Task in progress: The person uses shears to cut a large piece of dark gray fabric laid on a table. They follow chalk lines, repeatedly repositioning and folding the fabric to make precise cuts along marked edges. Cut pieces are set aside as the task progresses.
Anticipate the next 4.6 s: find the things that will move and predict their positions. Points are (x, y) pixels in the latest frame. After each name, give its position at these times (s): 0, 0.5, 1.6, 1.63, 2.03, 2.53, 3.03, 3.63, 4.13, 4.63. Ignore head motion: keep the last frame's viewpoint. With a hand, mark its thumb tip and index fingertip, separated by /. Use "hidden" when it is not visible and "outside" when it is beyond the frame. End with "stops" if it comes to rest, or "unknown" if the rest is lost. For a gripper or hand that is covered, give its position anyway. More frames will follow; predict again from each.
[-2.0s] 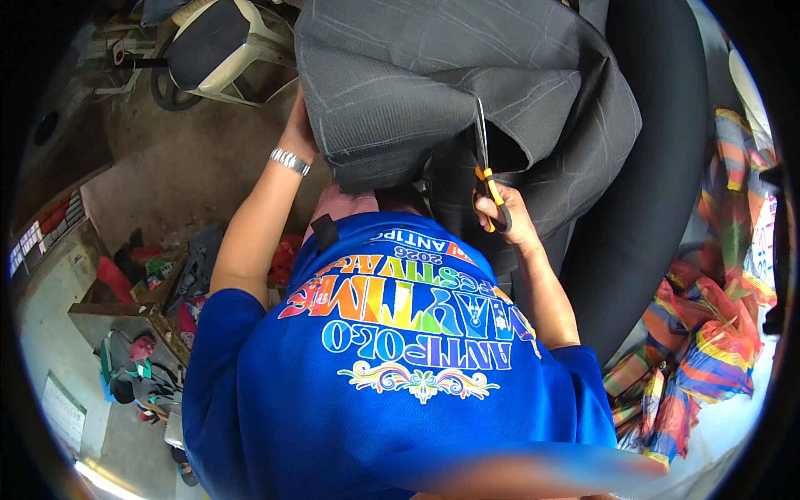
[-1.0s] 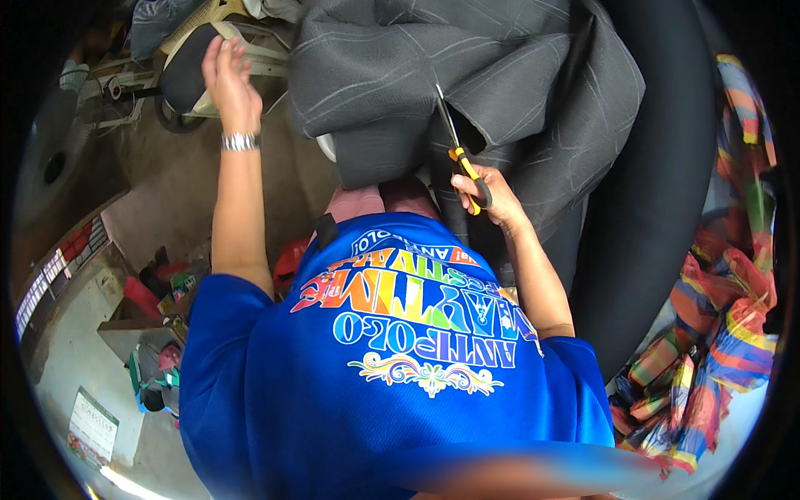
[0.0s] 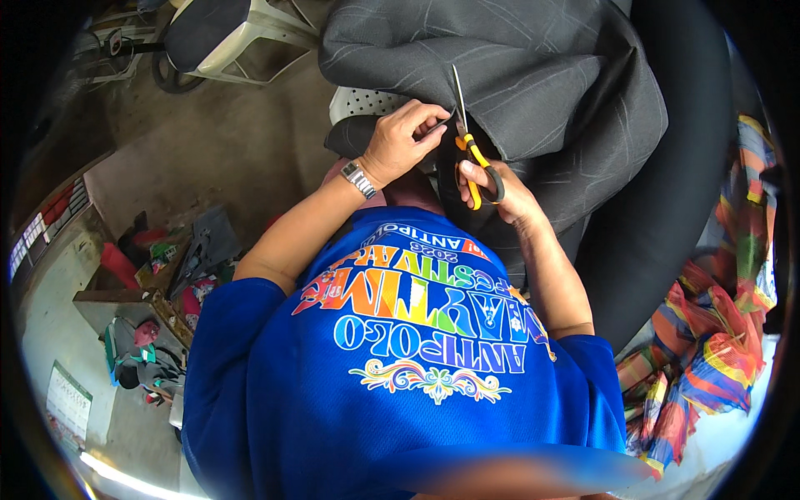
yellow and black handled shears: (468, 140) (461, 135) (563, 92) (572, 107) (605, 323) (581, 391) (555, 221) (577, 302) (587, 153) (587, 144)
large dark gray chalk-marked fabric: (500, 94) (483, 92) (488, 126) (490, 131) (502, 185) (528, 227) (507, 176) (542, 182) (517, 163) (515, 157)
left hand: (442, 129)/(443, 116) (420, 129)/(424, 117) (465, 151)/(473, 139) (477, 120)/(482, 95) (535, 56)/outside (604, 47)/(581, 29) unknown
right hand: (462, 163)/(465, 184) (457, 153)/(468, 175) (538, 114)/(554, 108) (541, 124)/(558, 120) (574, 282)/(591, 287) (567, 353)/(571, 357) (537, 205)/(539, 214) (555, 256)/(572, 266) (570, 164)/(591, 165) (572, 166)/(591, 163)

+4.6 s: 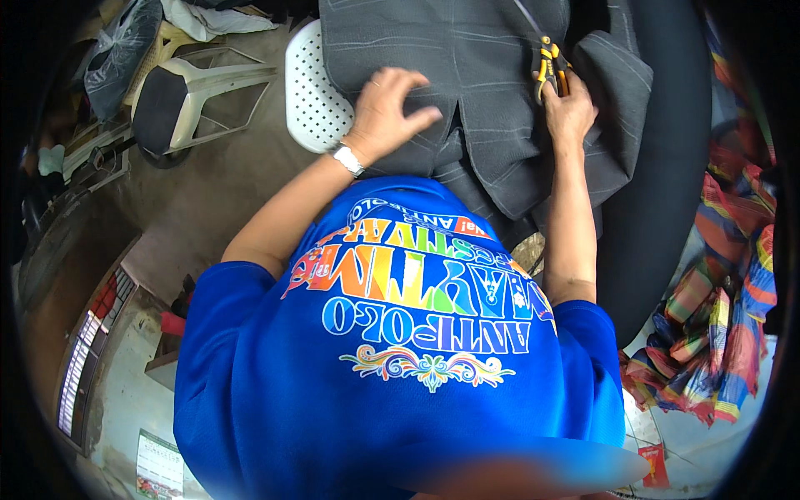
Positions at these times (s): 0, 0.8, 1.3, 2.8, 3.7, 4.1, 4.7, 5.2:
yellow and black handled shears: (548, 52) (479, 177) (465, 152) (448, 90) (449, 41) (444, 22) (439, 1) outside
large dark gray chalk-marked fabric: (488, 94) (504, 95) (504, 97) (495, 49) (493, 43) (491, 33) stops
left hand: (428, 112)/(416, 79) (443, 127)/(437, 118) (441, 132)/(440, 120) (421, 147)/(425, 107) (413, 157)/(418, 116) (411, 162)/(418, 121) (406, 168)/(411, 126) (403, 173)/(409, 131)
right hand: (542, 79)/(562, 70) (493, 189)/(484, 217) (476, 163)/(463, 193) (443, 102)/(443, 133) (445, 49)/(443, 79) (440, 34)/(442, 62) (429, 2)/(433, 36) outside/(429, 16)

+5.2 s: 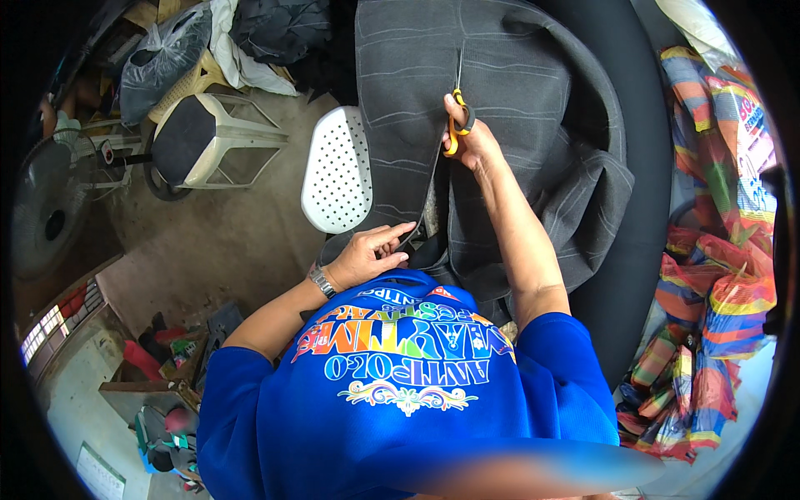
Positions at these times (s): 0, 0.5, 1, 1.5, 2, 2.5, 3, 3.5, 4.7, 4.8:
yellow and black handled shears: (458, 96) (456, 90) (452, 93) (456, 104) (448, 106) (442, 88) (443, 96) (438, 85) (439, 105) (444, 112)
large dark gray chalk-marked fabric: (490, 144) (489, 140) (493, 138) (481, 130) (471, 123) (470, 122) (472, 129) (470, 135) (527, 148) (527, 148)
dark gray rectangular fabric panel: hidden hidden hidden (389, 128) (374, 119) (369, 112) (368, 118) (366, 120) (366, 132) (364, 130)
left hand: (403, 259)/(413, 224) (400, 256)/(410, 221) (377, 78)/(349, 78) (369, 109)/(365, 100) (354, 115)/(352, 105) (355, 127)/(350, 113) (353, 138)/(347, 122) (348, 146)/(348, 136) (347, 170)/(348, 155) (345, 168)/(353, 157)
right hand: (450, 93)/(444, 124) (453, 87)/(446, 119) (462, 100)/(448, 117) (452, 117)/(450, 138) (442, 123)/(445, 137) (436, 108)/(440, 122) (436, 119)/(442, 128) (431, 108)/(438, 119) (429, 132)/(430, 132) (436, 143)/(432, 135)

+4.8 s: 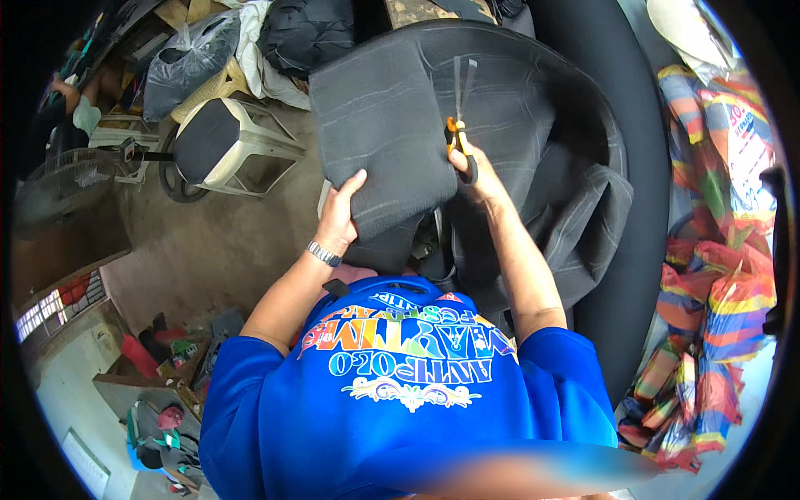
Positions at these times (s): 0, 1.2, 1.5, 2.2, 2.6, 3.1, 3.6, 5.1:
yellow and black handled shears: (456, 126) (521, 281) (514, 278) (647, 326) (629, 309) (593, 302) (617, 326) (438, 373)
large dark gray chalk-marked fabric: (531, 162) (500, 232) (510, 226) (559, 255) (542, 233) (522, 233) (524, 252) (497, 304)
left hand: (364, 173)/(371, 165) (560, 190)/(566, 182) (599, 136)/(621, 137) outside (424, 82)/(388, 66) (453, 197)/(453, 175) (465, 235)/(448, 232) (411, 308)/(406, 311)
right hand: (449, 154)/(445, 148) (501, 281)/(526, 295) (502, 283)/(521, 289) (637, 337)/(651, 330) (613, 317)/(626, 310) (581, 301)/(595, 297) (598, 334)/(616, 333) (444, 391)/(433, 391)

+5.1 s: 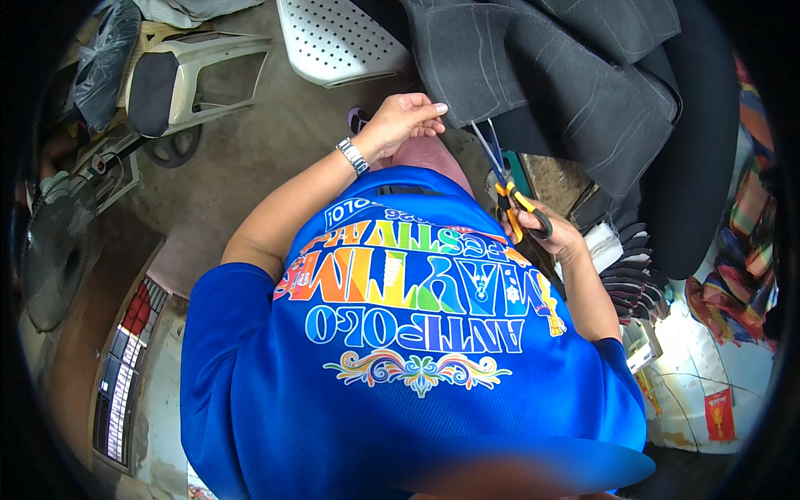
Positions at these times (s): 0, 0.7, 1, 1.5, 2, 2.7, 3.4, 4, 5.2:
yellow and black handled shears: (505, 186) (475, 176) (473, 179) (460, 168) (460, 161) (457, 159) (442, 145) (429, 132) (404, 113)
large dark gray chalk-marked fabric: (556, 75) (555, 99) (552, 97) (545, 95) (543, 91) (540, 94) (538, 93) (541, 85) (525, 67)
left hand: (443, 108)/(438, 116) (449, 127)/(444, 133) (446, 130)/(442, 136) (443, 143)/(438, 148) (441, 131)/(439, 135) (434, 120)/(428, 125) (416, 114)/(414, 118) (405, 129)/(407, 130) (373, 84)/(369, 80)
right hand: (518, 212)/(506, 215) (486, 200)/(473, 207) (476, 200)/(472, 205) (460, 193)/(462, 196) (456, 188)/(458, 189) (453, 189)/(459, 188) (441, 172)/(443, 175) (430, 156)/(431, 163) (402, 136)/(408, 146)

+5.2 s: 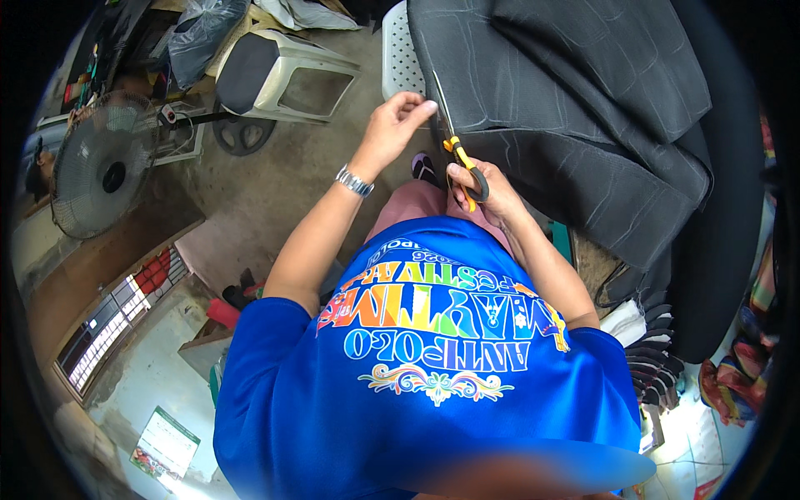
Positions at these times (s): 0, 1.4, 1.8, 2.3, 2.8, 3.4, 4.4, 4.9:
yellow and black handled shears: (452, 144) (445, 93) (451, 86) (444, 94) (454, 84) (447, 73) (447, 71) (456, 82)
large dark gray chalk-marked fabric: (569, 112) (573, 89) (578, 86) (567, 83) (578, 73) (555, 34) (553, 31) (560, 39)
left hand: (429, 112)/(425, 109) (427, 146)/(423, 150) (427, 159)/(421, 161) (391, 86)/(400, 77) (425, 43)/(420, 34) (428, 48)/(413, 1) (434, 69)/(408, 17) (443, 77)/(421, 29)
right hand: (447, 164)/(451, 178) (453, 102)/(453, 134) (455, 95)/(457, 126) (448, 105)/(458, 130) (461, 98)/(472, 125) (452, 85)/(460, 116) (450, 87)/(459, 111) (458, 104)/(472, 124)

